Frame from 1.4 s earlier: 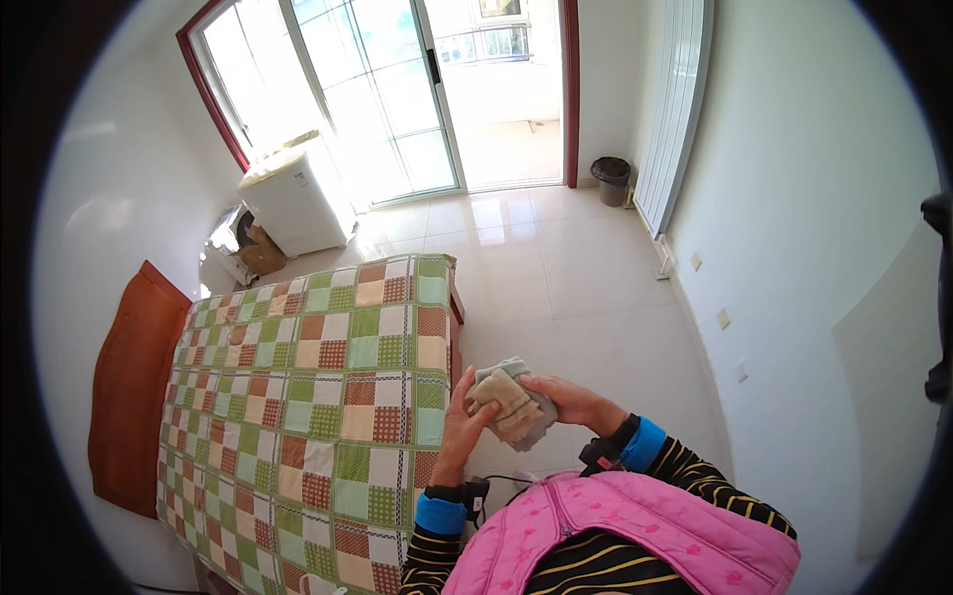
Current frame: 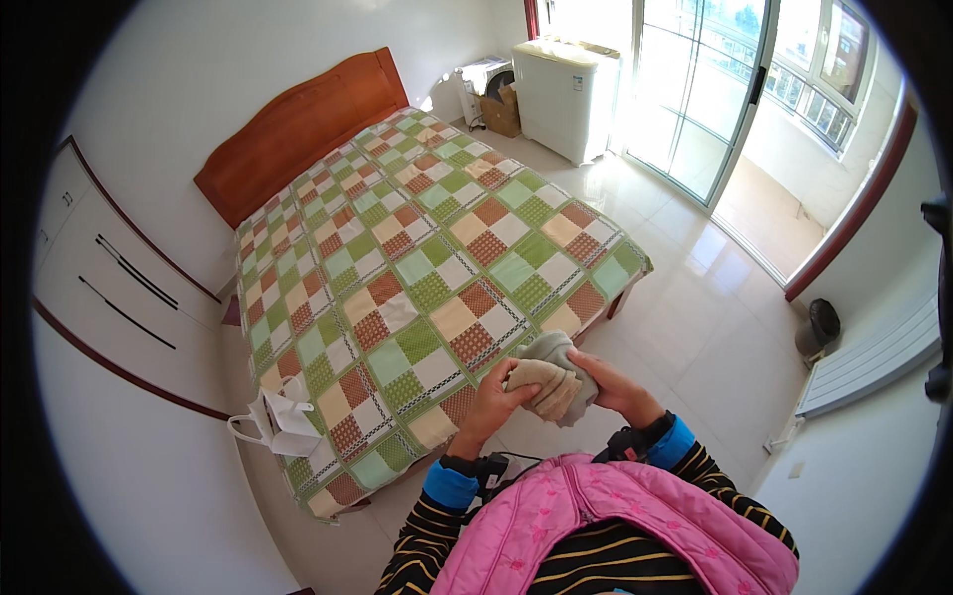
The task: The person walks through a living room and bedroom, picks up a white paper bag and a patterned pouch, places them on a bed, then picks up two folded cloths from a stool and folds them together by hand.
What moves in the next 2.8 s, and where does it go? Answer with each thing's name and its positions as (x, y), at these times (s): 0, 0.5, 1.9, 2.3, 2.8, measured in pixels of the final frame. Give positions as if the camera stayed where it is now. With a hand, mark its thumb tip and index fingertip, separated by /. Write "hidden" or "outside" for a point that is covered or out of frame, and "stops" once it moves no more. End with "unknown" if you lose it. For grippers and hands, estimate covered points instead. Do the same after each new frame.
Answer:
folded beige cloth: (542, 388) (479, 401) hidden hidden hidden
folded gray-green cloth: (567, 373) (552, 360) (438, 450) (435, 438) (410, 447)
left hand: (537, 388)/(532, 368) (466, 397)/(466, 379) (404, 438)/(413, 416) (407, 436)/(421, 416) (378, 458)/(389, 437)
right hand: (571, 349)/(547, 359) (570, 334)/(544, 343) (431, 442)/(419, 436) (420, 427)/(400, 410) (424, 370)/(431, 393)

